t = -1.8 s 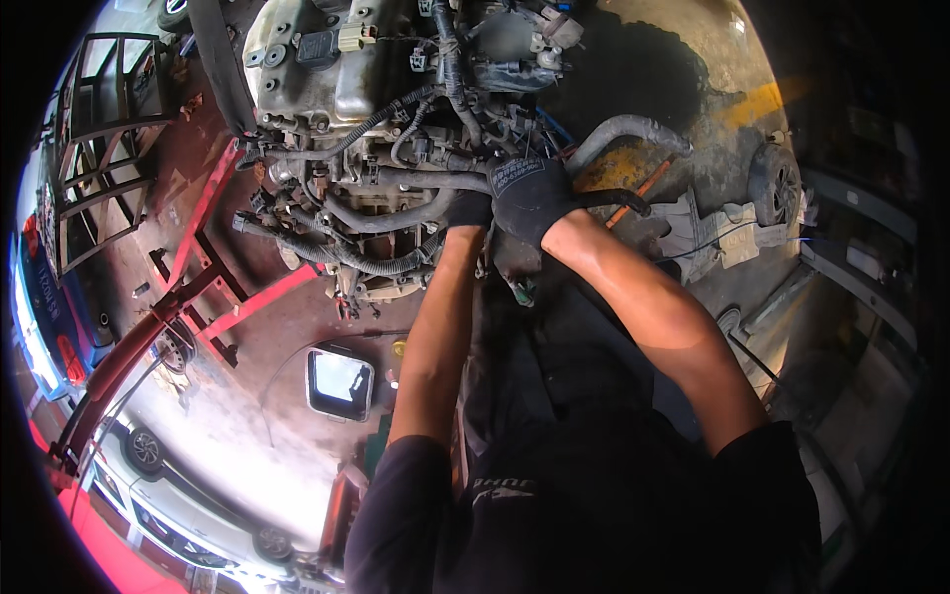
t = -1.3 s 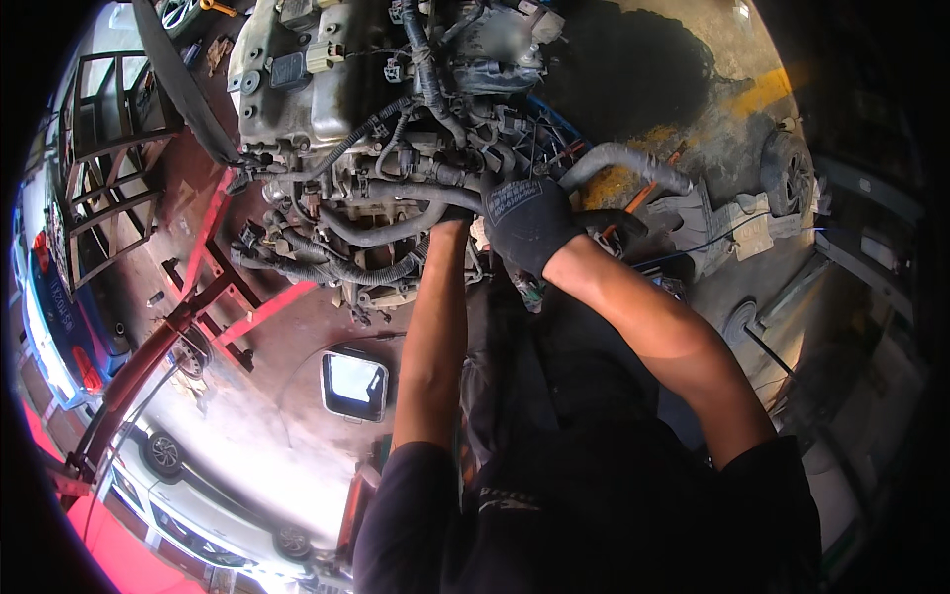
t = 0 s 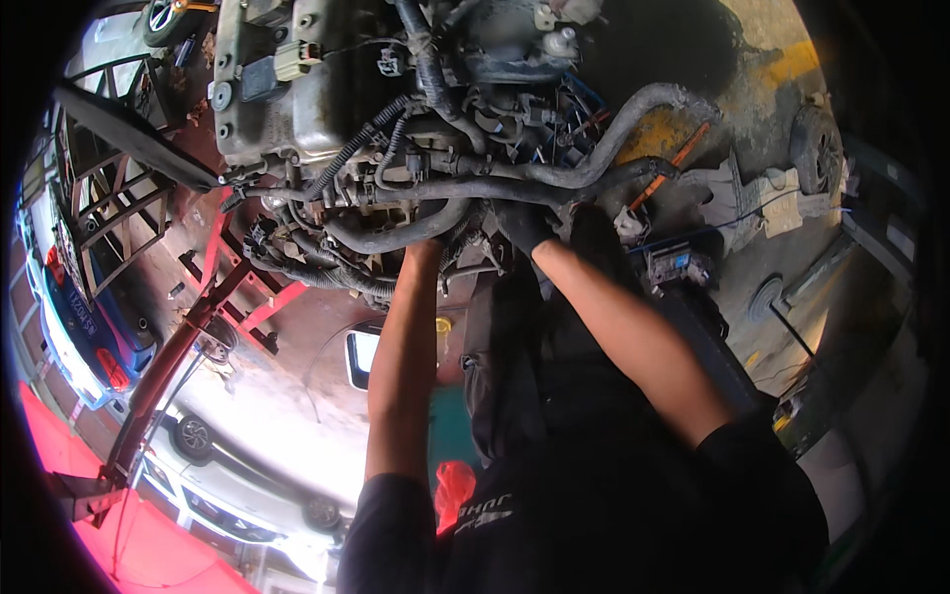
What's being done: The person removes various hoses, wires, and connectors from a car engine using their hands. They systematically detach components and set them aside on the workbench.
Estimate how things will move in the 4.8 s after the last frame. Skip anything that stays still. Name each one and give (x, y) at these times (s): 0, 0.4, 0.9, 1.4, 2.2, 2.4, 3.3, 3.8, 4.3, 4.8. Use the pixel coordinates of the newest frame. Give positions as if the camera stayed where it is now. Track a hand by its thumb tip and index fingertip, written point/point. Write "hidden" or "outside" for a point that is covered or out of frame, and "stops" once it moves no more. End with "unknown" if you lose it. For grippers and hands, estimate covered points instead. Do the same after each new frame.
car engine with gearbox: (393, 134) (390, 121) (386, 117) (382, 117) (385, 124) (382, 125) (390, 139) (366, 145) (384, 150) (374, 151)
left hand: (463, 185)/(462, 172) (475, 192)/(477, 178) (463, 182)/(467, 165) (456, 152)/(464, 142) (438, 187)/(420, 169) (434, 185)/(418, 169) (397, 195)/(385, 186) (423, 214)/(407, 186) (454, 164)/(475, 152) (460, 165)/(473, 156)
right hand: (499, 202)/(498, 184) (482, 182)/(476, 169) (464, 196)/(470, 175) (450, 197)/(450, 185) (469, 168)/(471, 164) (464, 158)/(465, 156) (476, 171)/(465, 167) (461, 113)/(449, 92) (473, 98)/(452, 83) (461, 86)/(455, 59)

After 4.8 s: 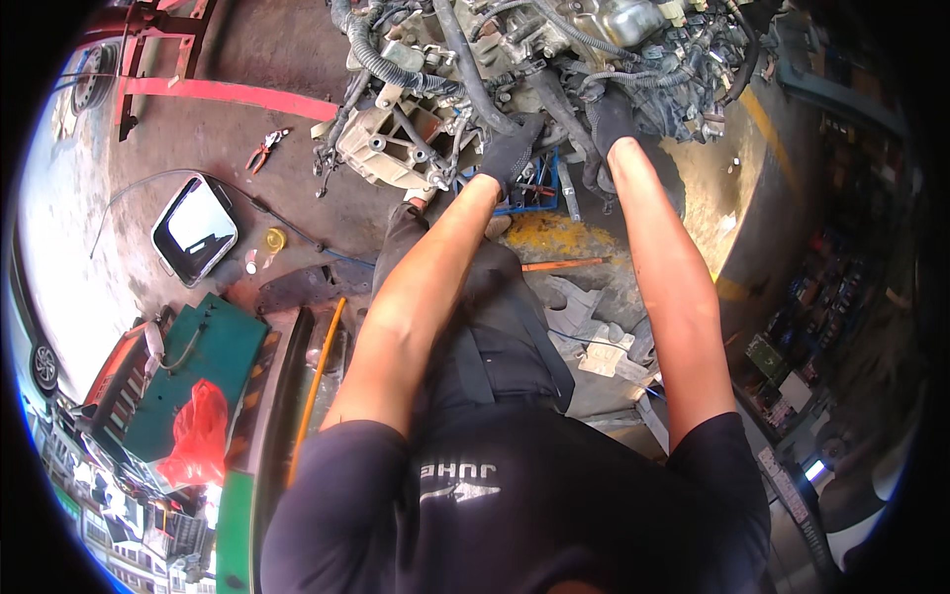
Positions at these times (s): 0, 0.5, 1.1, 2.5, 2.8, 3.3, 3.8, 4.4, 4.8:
car engine with gearbox: (527, 52) (530, 53) (534, 48) (530, 74) (521, 77) (511, 79) (531, 61) (555, 57) (587, 77)
left hand: (539, 122)/(536, 126) (546, 124)/(546, 128) (551, 143)/(556, 125) (521, 149)/(533, 133) (515, 163)/(523, 154) (428, 190)/(441, 178) (400, 109)/(402, 71) (394, 77)/(410, 37) (439, 146)/(450, 99)
right hand: (586, 90)/(592, 76) (579, 82)/(591, 72) (568, 93)/(573, 79) (570, 77)/(570, 48) (550, 84)/(553, 47) (558, 81)/(562, 67) (603, 233)/(604, 224) (507, 363)/(507, 358) (581, 309)/(578, 300)

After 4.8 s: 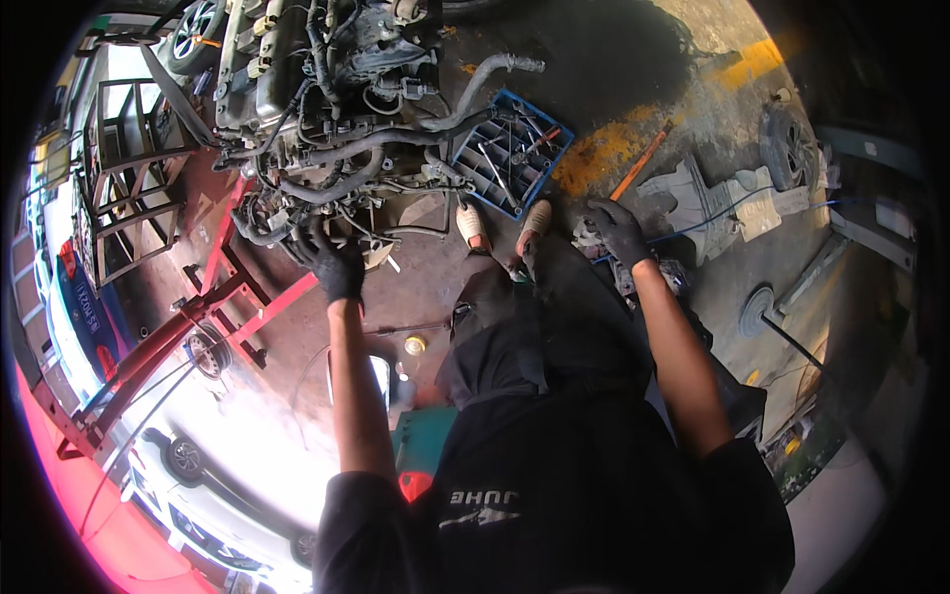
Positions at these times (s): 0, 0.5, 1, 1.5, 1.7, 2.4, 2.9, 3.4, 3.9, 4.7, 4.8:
car engine with gearbox: (341, 111) (334, 127) (340, 129) (336, 118) (337, 121) (319, 131) (351, 172) (384, 196) (376, 184) (378, 197) (377, 195)
gray curved radiator hose: (472, 86) (472, 86) (472, 86) (472, 86) (472, 139) (458, 192) (472, 107) (463, 120) stops
left hand: (350, 236)/(316, 217) (356, 238)/(323, 252) (344, 252)/(327, 256) (333, 247)/(318, 246) (328, 249)/(316, 246) (304, 265)/(297, 254) (326, 253)/(315, 247) (436, 210)/(424, 201) (411, 197)/(396, 194) (434, 207)/(422, 195) (434, 206)/(421, 195)
right hand: (594, 213)/(589, 207) (538, 147)/(529, 142) (501, 139)/(495, 134) (535, 27)/(516, 8) (530, 130)/(482, 110) (509, 246)/(492, 224) (532, 70)/(514, 47) (445, 178)/(431, 163) (438, 183)/(423, 174) (445, 134)/(424, 124) (440, 131)/(420, 121)

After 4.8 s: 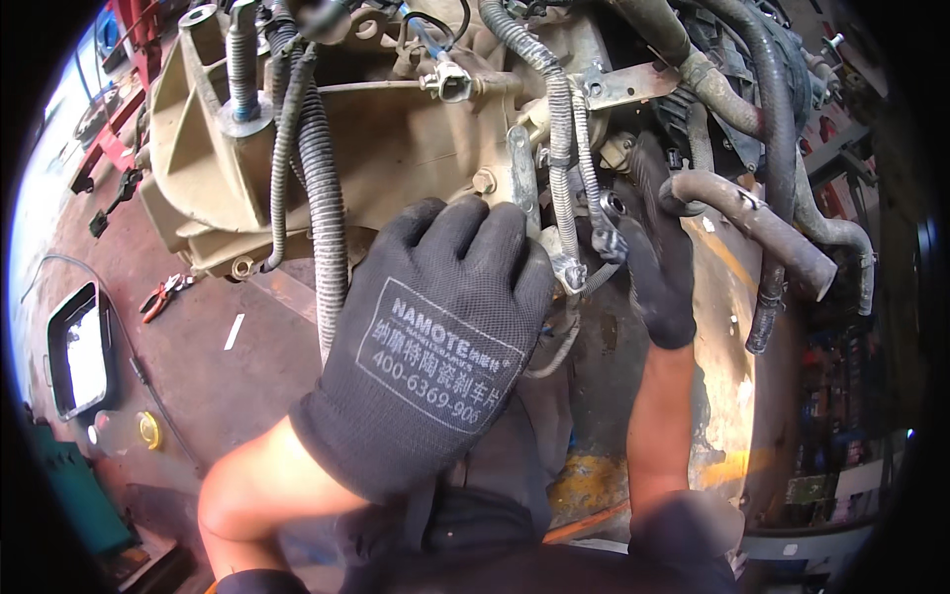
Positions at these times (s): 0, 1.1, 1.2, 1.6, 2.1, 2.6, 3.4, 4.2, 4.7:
car engine with gearbox: (482, 97) (568, 67) (572, 65) (511, 35) (525, 78) (461, 147) (532, 134) (609, 82) (556, 70)
corrugated wiring harness: (522, 45) (505, 52) (511, 45) outside (459, 8) (537, 4) (583, 64) (597, 101) (537, 124)
left hand: (498, 310)/(524, 245) outside outside unknown
right hand: (632, 228)/(640, 174) (576, 80)/(603, 44) (577, 76)/(603, 40) (586, 88)/(610, 70) (593, 87)/(606, 80) (571, 85)/(607, 60) (562, 309)/(600, 260) (655, 205)/(628, 191) (502, 206)/(551, 158)

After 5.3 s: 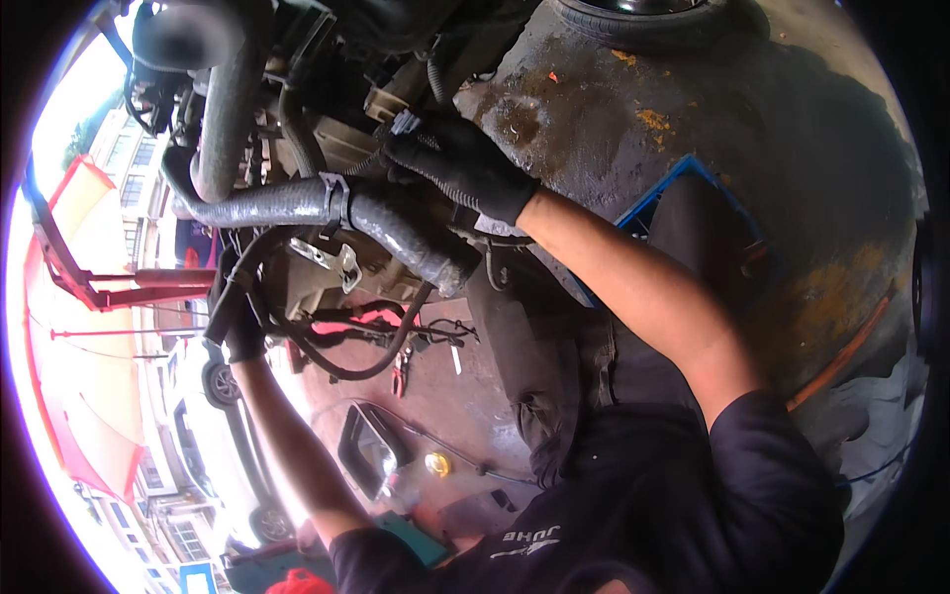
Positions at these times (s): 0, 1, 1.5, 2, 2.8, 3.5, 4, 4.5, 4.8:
car engine with gearbox: (304, 119) (337, 182) (337, 182) (337, 182) (337, 182) (337, 182) (337, 182) (320, 164) (320, 185)
corrugated wiring harness: (349, 163) (374, 220) (479, 310) (537, 301) (386, 275) (478, 238) (438, 147) (310, 159) (343, 166)
left hand: (241, 263)/(244, 242) (248, 329)/(236, 323) (520, 299)/(523, 253) (513, 299)/(505, 272) (554, 292)/(553, 258) (599, 447)/(618, 411) (492, 432)/(496, 423) (295, 306)/(260, 278) (277, 319)/(260, 280)
right hand: (394, 154)/(388, 142) (556, 250)/(563, 244) (551, 285)/(538, 284) (555, 292)/(540, 286) (576, 270)/(564, 259) (554, 283)/(530, 268) (552, 287)/(539, 282) (569, 391)/(521, 349) (687, 115)/(668, 88)

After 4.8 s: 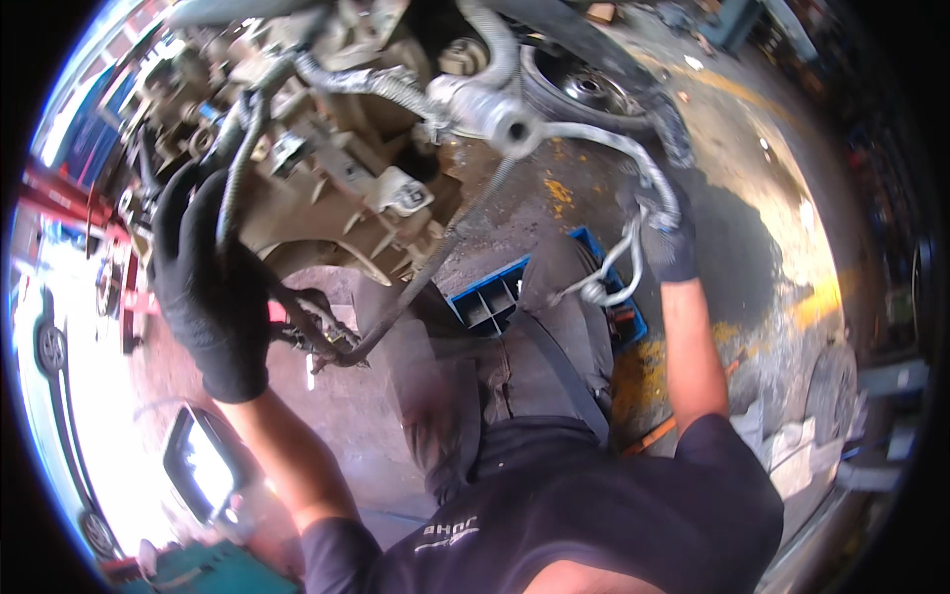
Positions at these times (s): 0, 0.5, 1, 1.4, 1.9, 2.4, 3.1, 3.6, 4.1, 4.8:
car engine with gearbox: (327, 104) outside outside (363, 1) (362, 47) (362, 47) (371, 18) (331, 16) (346, 36) (330, 30)
corrugated wiring harness: (401, 92) (539, 42) (492, 51) (452, 66) (425, 83) (414, 125) (386, 131) (424, 126) (418, 173) (392, 101)
left hand: (210, 234)/(228, 164) (189, 215)/(183, 185) (169, 199)/(165, 175) (158, 199)/(155, 189) (309, 247)/(277, 194) (292, 89)/(279, 49) (222, 114)/(201, 76) (260, 48)/(227, 86) (322, 168)/(313, 149) (237, 232)/(222, 198)
right hand: (646, 185)/(635, 164) (667, 57)/(673, 34) (665, 62)/(649, 53) (665, 25)/(652, 5) (642, 35)/(631, 33) (661, 104)/(646, 93) (622, 37)/outside outside (612, 1)/outside (632, 123)/(630, 114)

